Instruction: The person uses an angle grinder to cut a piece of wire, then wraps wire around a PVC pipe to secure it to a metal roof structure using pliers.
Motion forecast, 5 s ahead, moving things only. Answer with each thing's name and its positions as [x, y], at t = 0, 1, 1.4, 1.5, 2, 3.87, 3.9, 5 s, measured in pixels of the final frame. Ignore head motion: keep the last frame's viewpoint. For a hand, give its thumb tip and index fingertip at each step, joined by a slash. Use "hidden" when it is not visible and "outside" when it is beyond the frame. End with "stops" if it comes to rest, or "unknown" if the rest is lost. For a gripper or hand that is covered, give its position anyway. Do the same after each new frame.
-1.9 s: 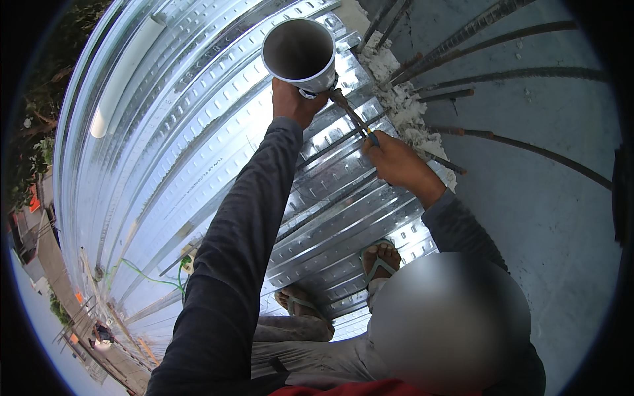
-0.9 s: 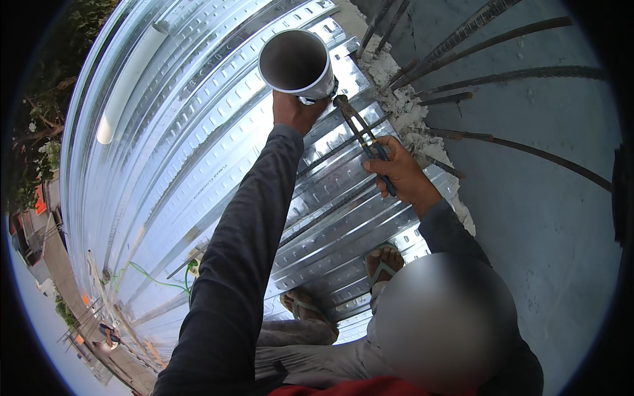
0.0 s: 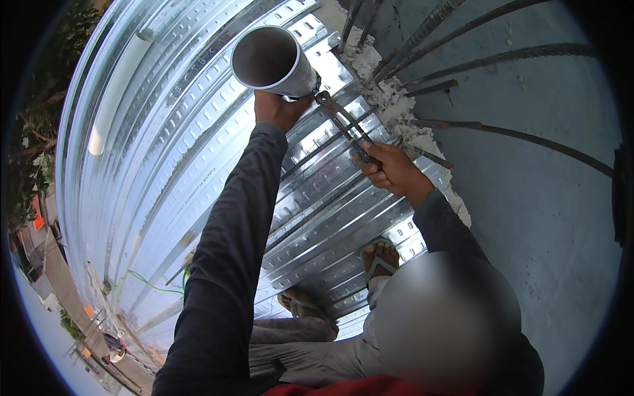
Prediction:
long-handled metal pincer pliers: [349, 127] [348, 132] [351, 127] [347, 124] [352, 116] [352, 129] [352, 129] [370, 184]
left hand: [312, 98]/[294, 74] [314, 98]/[300, 74] [312, 100]/[296, 74] [310, 100]/[293, 74] [317, 99]/[297, 71] [339, 123]/[349, 129] [343, 113]/[351, 123] [328, 140]/[313, 130]
right hand: [363, 152]/[361, 155] [360, 147]/[361, 152] [364, 140]/[361, 133] [360, 140]/[358, 138] [368, 141]/[376, 127] [371, 136]/[362, 154] [370, 138]/[362, 154] [379, 208]/[378, 212]

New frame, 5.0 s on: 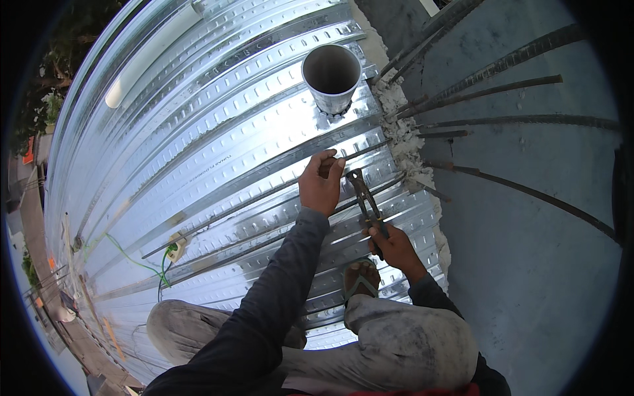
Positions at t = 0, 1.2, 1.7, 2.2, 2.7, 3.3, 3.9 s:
long-handled metal pincer pliers: [368, 206] [358, 186] [345, 225] [344, 256] [321, 249] [403, 233] [358, 235]
thin tie wire: hidden hidden [283, 180] [240, 204] [176, 187] [70, 232] [244, 226]
left hand: [341, 157]/[328, 146] [322, 136]/[305, 121] [269, 171]/[266, 177] [226, 205]/[227, 203] [159, 186]/[163, 181] [113, 202]/[119, 207] [221, 224]/[223, 225]
right hand: [373, 229]/[369, 233] [364, 210]/[362, 202] [372, 245]/[354, 230] [366, 273]/[355, 252] [357, 271]/[338, 258] [421, 254]/[438, 266] [368, 258]/[377, 248]

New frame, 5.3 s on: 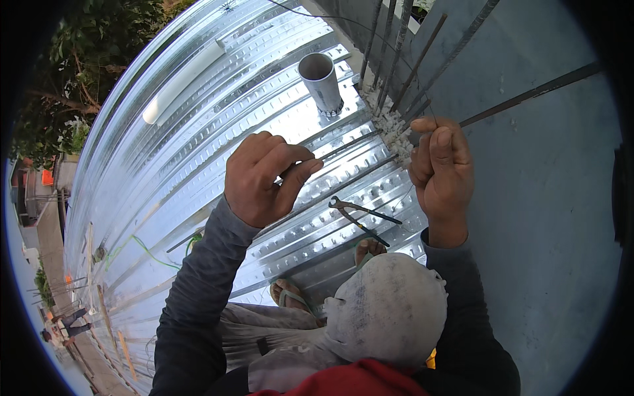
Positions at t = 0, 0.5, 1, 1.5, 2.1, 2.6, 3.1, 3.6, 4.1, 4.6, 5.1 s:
thin tie wire: [381, 40] [294, 11] [136, 102] [206, 107] [242, 153] [230, 170] [243, 216] [241, 213] [241, 178] [232, 173] [246, 174]
left hand: [306, 176]/[302, 155] [264, 106]/[299, 124] [173, 163]/[190, 188] [185, 151]/[191, 171] [200, 196]/[186, 173] [224, 185]/[236, 195] [222, 222]/[234, 238] [225, 223]/[235, 239] [226, 192]/[230, 187] [230, 186]/[227, 175] [222, 186]/[221, 184]
right hand: [438, 134]/[404, 130] [520, 30]/outside unknown

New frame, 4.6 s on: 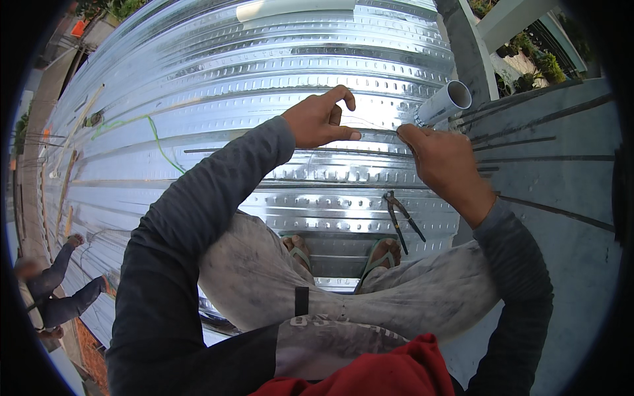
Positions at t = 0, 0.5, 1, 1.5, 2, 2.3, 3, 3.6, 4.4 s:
thin tie wire: [374, 124] [379, 132] [371, 103] [409, 99] [414, 97] [408, 103] [420, 118] [414, 126] [413, 124]
left hand: [351, 131]/[347, 119] [335, 124]/[333, 121] [301, 102]/[303, 101] [338, 100]/[336, 97] [393, 93]/[388, 94] [396, 115]/[393, 109] [397, 106]/[395, 104] [407, 127]/[402, 125] [414, 135]/[414, 135]
right hand: [413, 141]/[405, 134] [406, 162]/[409, 163] [417, 149]/[415, 156] [484, 109]/[479, 112] [461, 116]/[463, 117] [434, 146]/[434, 146] [437, 132]/[436, 130] [416, 140]/[417, 137] [420, 127]/[421, 132]

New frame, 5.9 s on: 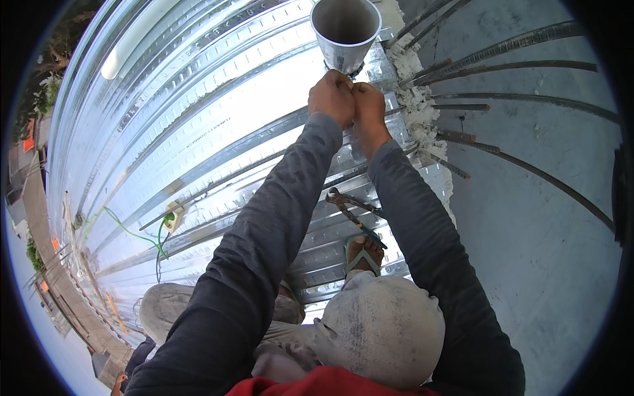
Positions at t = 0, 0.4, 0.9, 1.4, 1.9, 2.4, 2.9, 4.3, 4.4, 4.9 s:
long-handled metal pincer pliers: [356, 211] [356, 211] [361, 208] [389, 125] [383, 133] [346, 135] [345, 135] [348, 116] [347, 114] [340, 117]
thin tie wire: [349, 77] [339, 84] [341, 83] [346, 79] [343, 82] [338, 77] stops
left hand: [343, 84]/[341, 85] [330, 97]/[324, 94] [340, 83]/[342, 89] [345, 77]/[347, 86] [343, 83]/[341, 88] [335, 82]/[333, 80] [331, 83]/[335, 79] [337, 81]/[331, 81] [337, 83]/[330, 82] [340, 92]/[332, 104]
right hand: [345, 86]/[340, 92] [354, 165]/[364, 154] [377, 230]/[376, 214] [388, 156]/[398, 131] [378, 155]/[397, 131] [344, 161]/[344, 146] [339, 157]/[340, 143] [344, 141]/[351, 129] [344, 136]/[351, 127] [336, 134]/[340, 138]

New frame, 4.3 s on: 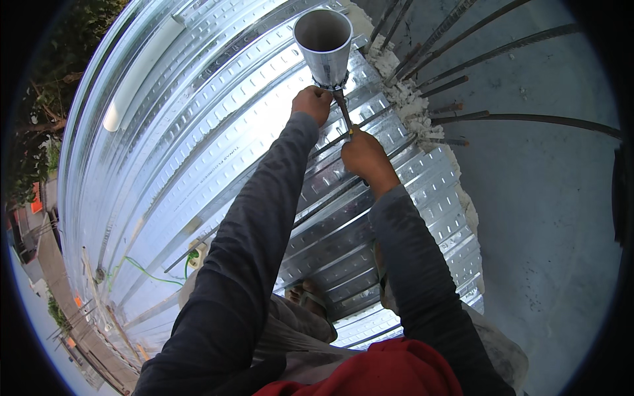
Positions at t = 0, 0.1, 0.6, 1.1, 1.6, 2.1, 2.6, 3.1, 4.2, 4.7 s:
long-handled metal pincer pliers: [348, 121] [346, 119] [340, 124] [343, 131] [346, 133] [354, 134] [353, 121] [349, 137] [309, 114] [323, 130]
left hand: [330, 93]/[325, 95] [330, 95]/[325, 96] [336, 102]/[331, 116] [346, 93]/[348, 107] [353, 99]/[354, 110] [359, 98]/[358, 111] [363, 100]/[358, 109] [360, 104]/[356, 115] [325, 121]/[302, 119] [340, 121]/[318, 134]
right hand: [349, 145]/[353, 134] [348, 141]/[353, 133] [340, 142]/[345, 146] [337, 144]/[341, 151] [342, 138]/[343, 151] [354, 151]/[351, 154] [357, 153]/[365, 151] [348, 150]/[345, 157] [287, 146]/[276, 143] [306, 147]/[299, 153]

